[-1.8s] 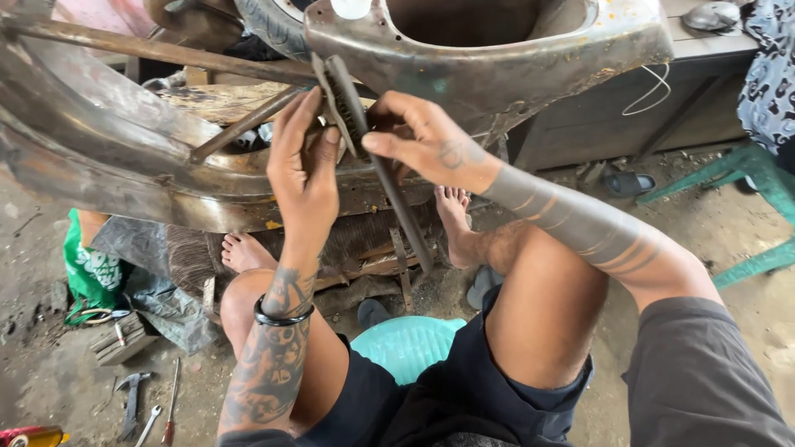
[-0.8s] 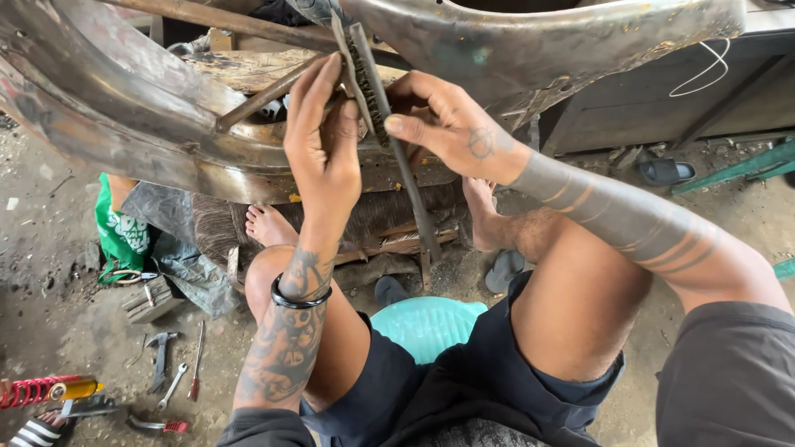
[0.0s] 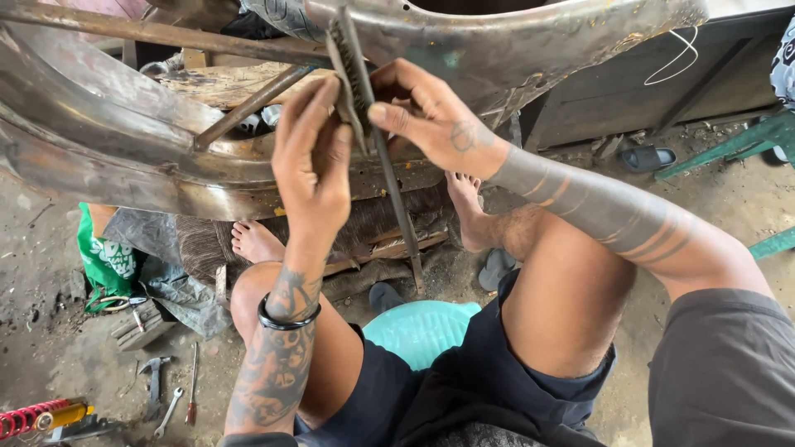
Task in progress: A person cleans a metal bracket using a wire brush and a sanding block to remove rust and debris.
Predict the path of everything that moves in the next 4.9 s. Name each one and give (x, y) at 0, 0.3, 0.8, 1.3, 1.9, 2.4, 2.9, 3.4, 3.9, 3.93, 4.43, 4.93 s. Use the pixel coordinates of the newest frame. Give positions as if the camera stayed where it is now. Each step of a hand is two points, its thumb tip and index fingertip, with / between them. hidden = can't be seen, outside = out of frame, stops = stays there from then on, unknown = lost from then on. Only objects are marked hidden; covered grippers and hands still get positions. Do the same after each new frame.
metal flange bracket: (345, 89) (341, 84) (365, 96) (391, 113) (334, 112) (327, 115) (333, 113) (331, 115) (331, 114) (331, 113) (341, 113) (344, 117)
wire brush: (379, 137) (379, 139) (393, 127) (415, 96) (427, 110) (415, 117) (432, 96) (422, 113) (424, 98) (424, 98) (416, 130) (422, 100)
left hand: (339, 122)/(325, 82) (345, 122)/(329, 81) (362, 130)/(349, 89) (375, 136)/(368, 93) (304, 127)/(310, 85) (299, 131)/(303, 88) (304, 131)/(305, 87) (304, 130)/(307, 84) (309, 131)/(309, 86) (311, 129)/(311, 86) (311, 128)/(316, 87) (322, 127)/(322, 87)
right hand: (371, 116)/(361, 102) (376, 119)/(368, 108) (386, 106)/(383, 103) (410, 51)/(410, 49) (413, 117)/(408, 78) (403, 138)/(392, 98) (406, 116)/(399, 78) (401, 130)/(390, 93) (400, 121)/(394, 83) (401, 125)/(394, 87) (401, 145)/(389, 109) (400, 120)/(393, 87)

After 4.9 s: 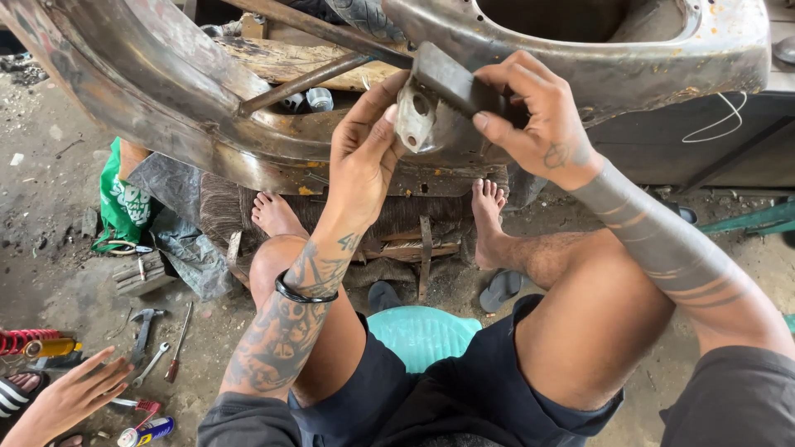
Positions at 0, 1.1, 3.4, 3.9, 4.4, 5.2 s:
metal flange bracket: (417, 109) (486, 107) (552, 57) (547, 60) (523, 69) (468, 73)
wire brush: (499, 107) (500, 133) (569, 85) (567, 85) (547, 93) (488, 102)
left hand: (395, 115)/(402, 77) (432, 102)/(433, 92) unknown
right hand: (475, 122)/(471, 89) (488, 94)/(485, 109) (564, 60)/(551, 51) (559, 62)/(545, 50) (530, 77)/(526, 62) (472, 77)/(466, 73)

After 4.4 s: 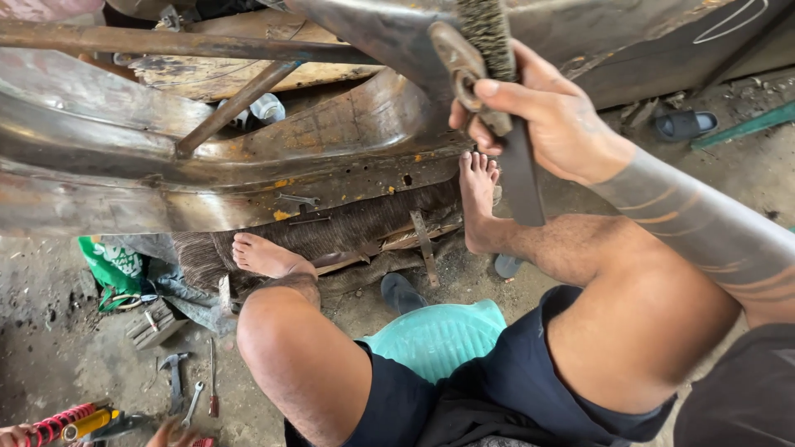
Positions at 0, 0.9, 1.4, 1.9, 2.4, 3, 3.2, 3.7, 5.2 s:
metal flange bracket: (470, 79) (399, 99) (353, 138) (348, 138) (304, 128) (284, 159) (287, 162) (302, 166) (319, 181)
wire brush: (508, 106) (435, 128) (392, 158) (383, 158) (368, 152) (412, 138) (406, 162) (381, 192) (396, 153)
right hand: (481, 92)/(471, 65) (405, 105)/(399, 93) (360, 128)/(346, 120) (355, 136)/(355, 133) (329, 105)/(326, 137) (395, 93)/(363, 115) (383, 144)/(360, 132) (361, 220)/(323, 185) (380, 181)/(350, 134)

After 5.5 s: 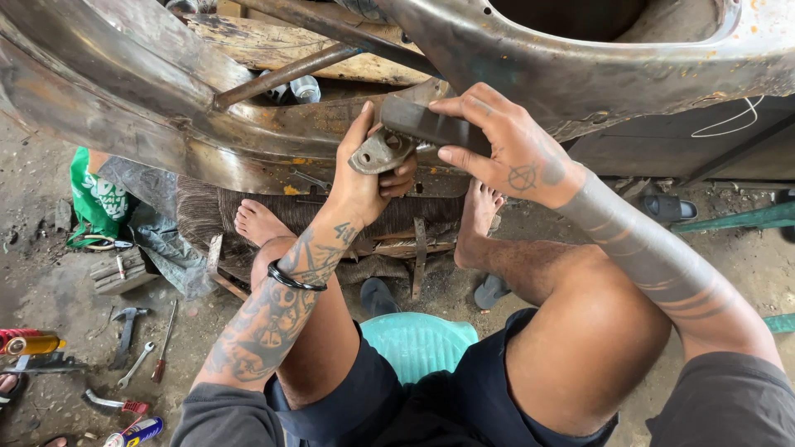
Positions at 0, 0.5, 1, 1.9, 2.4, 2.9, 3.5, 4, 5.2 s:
metal flange bracket: (386, 145) (389, 139) (386, 143) (384, 138) (376, 144) (374, 139) (377, 133) (373, 136) (374, 142)
wire brush: (470, 134) (474, 131) (463, 132) (467, 132) (454, 149) (453, 137) (448, 150) (453, 135) (457, 143)
left hand: (372, 103)/(406, 146) (380, 120)/(398, 139) (379, 115)/(399, 147) (375, 110)/(392, 148) (373, 114)/(403, 139) (371, 110)/(392, 143) (363, 108)/(401, 129) (363, 112)/(402, 130) (372, 111)/(406, 136)
right hand: (442, 152)/(432, 104) (442, 147)/(435, 104) (437, 146)/(432, 104) (437, 147)/(428, 110) (434, 157)/(422, 124) (432, 153)/(420, 115) (427, 158)/(416, 126) (424, 149)/(413, 118) (432, 160)/(422, 121)

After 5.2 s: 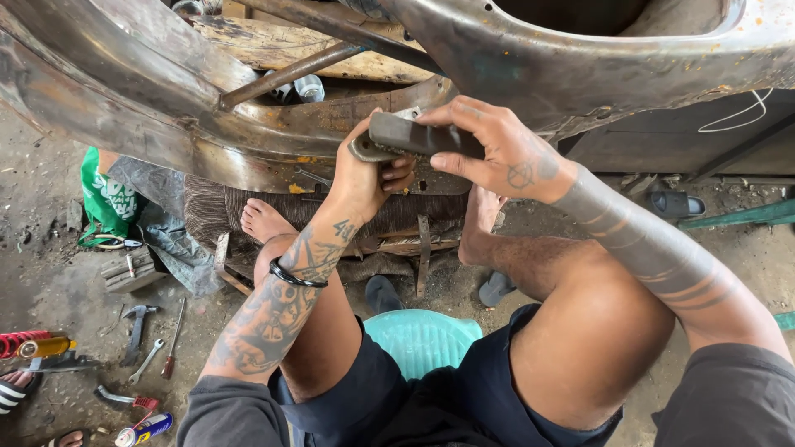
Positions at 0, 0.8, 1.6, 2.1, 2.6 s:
left hand: (375, 111)/(410, 135) (379, 116)/(399, 143) (378, 115)/(402, 142) (380, 121)/(403, 139) (373, 115)/(389, 146)

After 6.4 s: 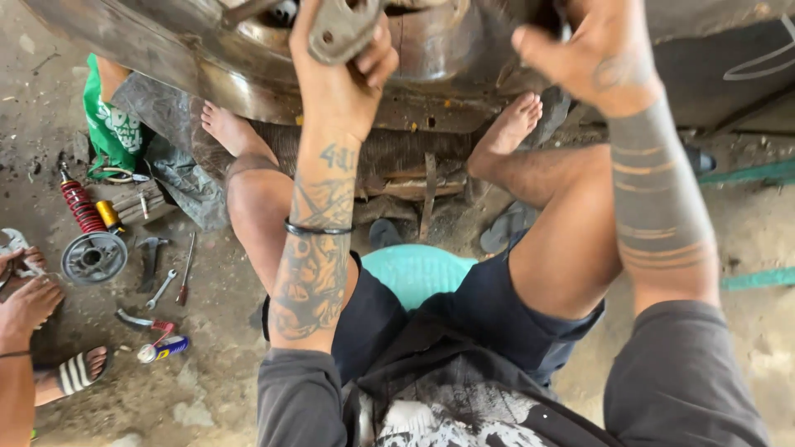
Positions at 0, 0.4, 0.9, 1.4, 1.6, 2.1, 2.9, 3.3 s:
metal flange bracket: (347, 20) (358, 74) (379, 98) (367, 86) (361, 96) (368, 92) (367, 84) (362, 89)
wire brush: (554, 17) (481, 88) (470, 72) (439, 107) (456, 86) (434, 104) (429, 110) (439, 97)
left hand: outside/(367, 19) (336, 62)/(366, 93) (366, 70)/(388, 95) (349, 75)/(378, 97) (348, 74)/(374, 100) (345, 79)/(378, 98) (342, 84)/(359, 65) (344, 72)/(375, 96)
right hand: (517, 27)/outside (483, 106)/(440, 60) (474, 89)/(429, 48) (441, 117)/(397, 86) (461, 101)/(420, 62) (439, 116)/(390, 84) (430, 120)/(382, 90) (447, 107)/(394, 73)

